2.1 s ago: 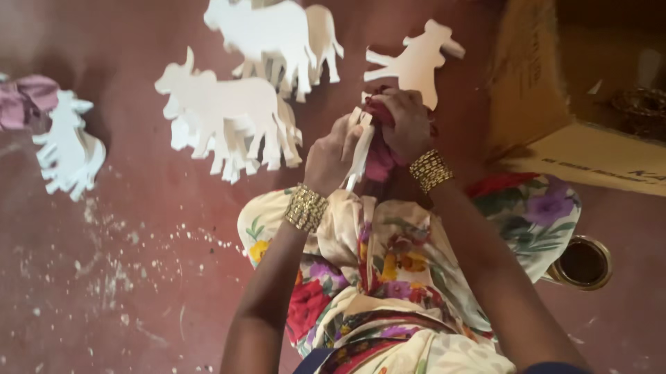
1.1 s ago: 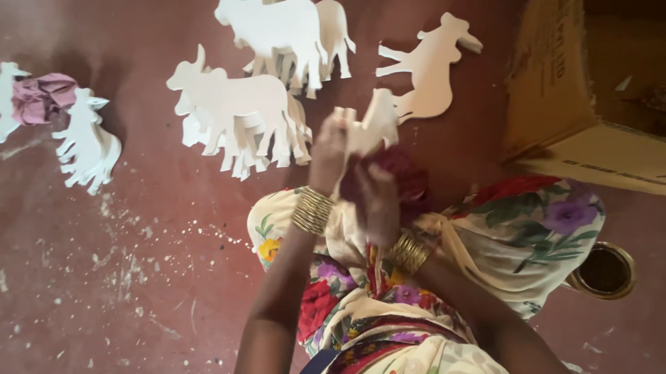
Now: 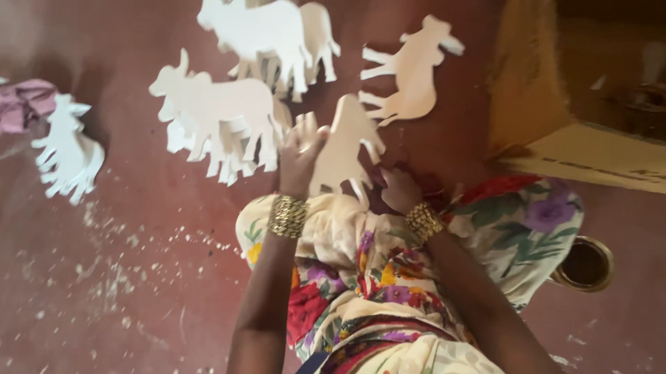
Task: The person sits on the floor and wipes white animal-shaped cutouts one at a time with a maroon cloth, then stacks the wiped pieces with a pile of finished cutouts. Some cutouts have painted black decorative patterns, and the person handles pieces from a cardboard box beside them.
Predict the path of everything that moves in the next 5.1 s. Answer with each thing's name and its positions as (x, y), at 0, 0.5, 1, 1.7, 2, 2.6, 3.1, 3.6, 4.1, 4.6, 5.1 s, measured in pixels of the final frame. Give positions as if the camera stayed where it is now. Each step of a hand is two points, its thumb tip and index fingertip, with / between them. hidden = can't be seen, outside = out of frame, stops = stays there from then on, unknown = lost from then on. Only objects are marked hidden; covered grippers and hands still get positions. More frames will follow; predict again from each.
maroon cloth: (416, 189) (393, 175) (396, 188) (396, 188) (400, 165) (381, 144) (376, 139) (373, 172) (403, 170) stops
white bull cutout: (341, 151) (349, 144) (397, 127) (364, 154) (341, 123) (365, 142) (357, 141) (353, 134) (311, 110) (323, 106) outside
left hand: (326, 133)/(316, 133) (335, 128)/(314, 114) (324, 128)/(319, 121) (322, 154)/(330, 139) (298, 124)/(300, 112) (346, 140)/(348, 135) (343, 139)/(341, 133) (331, 138)/(332, 130) (283, 128)/(281, 120) (265, 114)/(291, 92) (259, 87)/(279, 80)
right hand: (380, 182)/(378, 160) (348, 188)/(354, 150) (396, 159)/(407, 141) (397, 157)/(394, 142) (423, 132)/(425, 124) (373, 146)/(395, 126) (383, 110)/(389, 87) (343, 204)/(343, 184) (378, 183)/(390, 137) (351, 144)/(348, 135) (326, 37)/(325, 28)

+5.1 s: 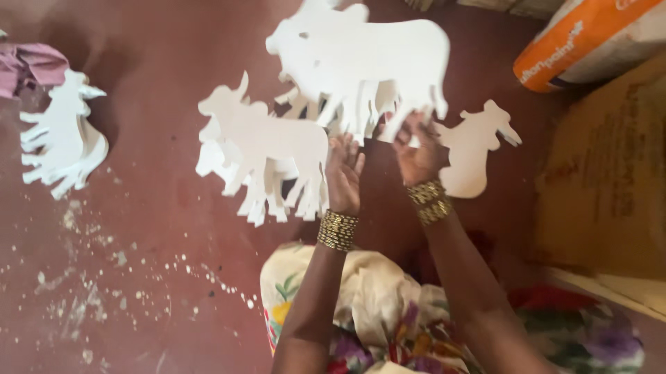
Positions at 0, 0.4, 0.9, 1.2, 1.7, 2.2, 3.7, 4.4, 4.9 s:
maroon cloth: (450, 260) (450, 260) (450, 260) (450, 260) (450, 260) (450, 260) (428, 259) (473, 285) (485, 268)
white bull cutout: (369, 60) (331, 56) (327, 74) stops
white calf cutout: (470, 145) (470, 145) (470, 145) (467, 151) (469, 148) (449, 164) (383, 183) (442, 241) (452, 237)
left hand: (329, 145)/(341, 135) (301, 132)/(321, 125) (331, 153)/(338, 147) (398, 169)/(398, 166) (451, 204)/(421, 161) (420, 226)/(429, 194) (334, 217)/(362, 209) (420, 285)/(429, 256) (431, 284)/(433, 255)
right hand: (418, 114)/(415, 103) (360, 99)/(357, 106) (400, 145)/(410, 138) (476, 169)/(500, 169) (477, 166)/(472, 173) (484, 201)/(468, 205) (413, 315)/(402, 297) (489, 244)/(491, 223) (494, 234)/(504, 213)

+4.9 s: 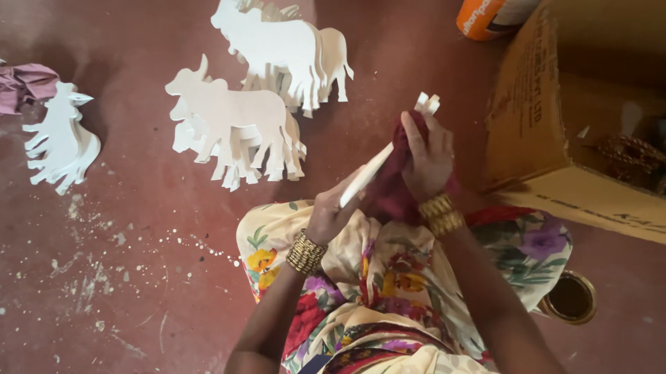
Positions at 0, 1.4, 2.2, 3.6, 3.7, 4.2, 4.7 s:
maroon cloth: (401, 171) (415, 177) (392, 207) (345, 182) (339, 189) (357, 192) (347, 173)
white calf cutout: (382, 158) (373, 146) (350, 155) (341, 141) (339, 142) (326, 164) (318, 163)
left hand: (362, 196)/(360, 169) (330, 155)/(314, 137) (333, 132)/(342, 131) (303, 137)/(347, 126) (299, 137)/(343, 123) (324, 152)/(321, 130) (313, 181)/(295, 146)
right hand: (407, 142)/(405, 118) (452, 143)/(445, 131) (410, 190)/(413, 174) (348, 184)/(337, 148) (341, 179)/(334, 150) (352, 162)/(358, 147) (349, 140)/(343, 118)

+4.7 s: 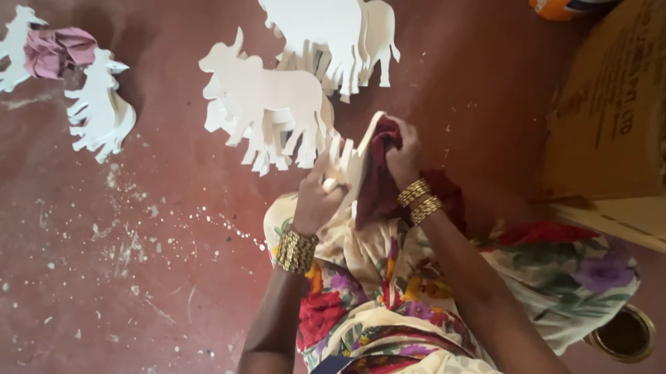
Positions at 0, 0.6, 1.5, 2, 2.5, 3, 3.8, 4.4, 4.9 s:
maroon cloth: (385, 177) (398, 158) (415, 201) (415, 211) (408, 202) (408, 202) (416, 206) (429, 251) (386, 255)
white calf cutout: (356, 166) (359, 171) (357, 160) (363, 162) (429, 144) (494, 89) (495, 79) stops
left hand: (348, 182)/(331, 143) (344, 185)/(338, 147) (368, 154)/(354, 137) (358, 163)/(343, 141) (372, 119)/(382, 99) (394, 144)/(393, 139) (394, 167)/(396, 166) (409, 180)/(400, 157) (387, 175)/(388, 170)
right hand: (389, 136)/(385, 112) (391, 116)/(384, 103) (362, 160)/(370, 131) (373, 224)/(369, 197) (505, 151)/(495, 143) (524, 125)/(521, 121) (421, 164)/(419, 149) (464, 168)/(456, 180) (391, 195)/(402, 179)

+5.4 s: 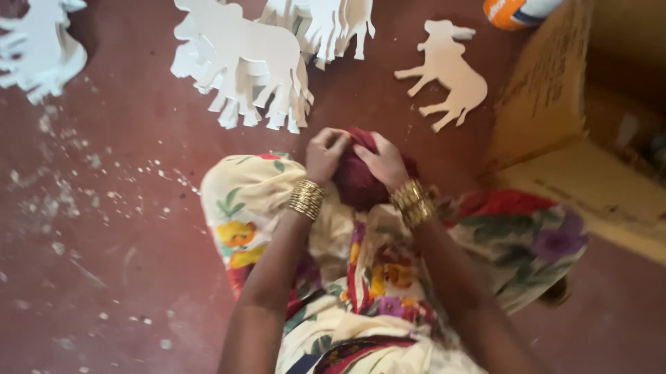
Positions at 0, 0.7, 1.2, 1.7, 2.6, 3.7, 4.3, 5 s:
maroon cloth: (364, 171) (376, 161) (369, 147) (362, 171) (380, 151) (379, 111) (394, 118) (416, 119)
white bull cutout: (243, 39) (243, 39) (243, 39) (243, 38) (267, 11) (356, 111) (363, 116) (385, 123)
left hand: (349, 134)/(349, 132) (388, 133)/(390, 137) outside outside/(175, 2) outside (340, 94)/(338, 90) (356, 84)/(360, 77) (378, 108)/(383, 88)
right hand: (354, 144)/(360, 136) (396, 143)/(392, 137) (397, 137)/(391, 135) (380, 201)/(377, 189) (410, 186)/(409, 154) (360, 113)/(372, 99) (380, 124)/(394, 114) (403, 130)/(411, 109)

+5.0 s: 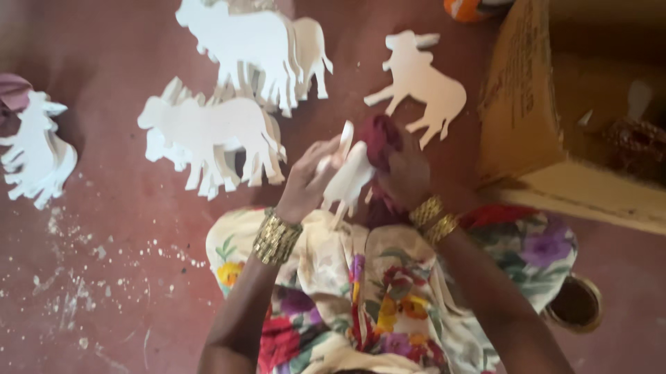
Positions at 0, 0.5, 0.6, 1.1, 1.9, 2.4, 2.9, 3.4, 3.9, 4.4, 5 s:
maroon cloth: (383, 161) (391, 169) (404, 162) (369, 173) (370, 170) (374, 176) (384, 175) (381, 173) (374, 194) stops
white bull cutout: (352, 172) (358, 174) (364, 168) (352, 170) (352, 176) (356, 179) (352, 160) (340, 166) (276, 127) (389, 96) (428, 80)
left hand: (338, 163)/(340, 138) (346, 162)/(348, 139) (344, 163)/(346, 142) (347, 155)/(352, 129) (324, 160)/(356, 150) (317, 147)/(363, 140) (333, 138)/(336, 125) (317, 153)/(311, 136) (203, 135)/(213, 102) (284, 98)/(323, 92) (391, 80)/(386, 87)
right hand: (379, 167)/(381, 145) (382, 162)/(383, 146) (400, 153)/(409, 149) (366, 167)/(371, 148) (355, 177)/(371, 149) (360, 194)/(374, 163) (368, 173)/(380, 155) (364, 162)/(369, 148) (389, 152)/(393, 155) (442, 139)/(432, 136) (450, 114)/(443, 115)

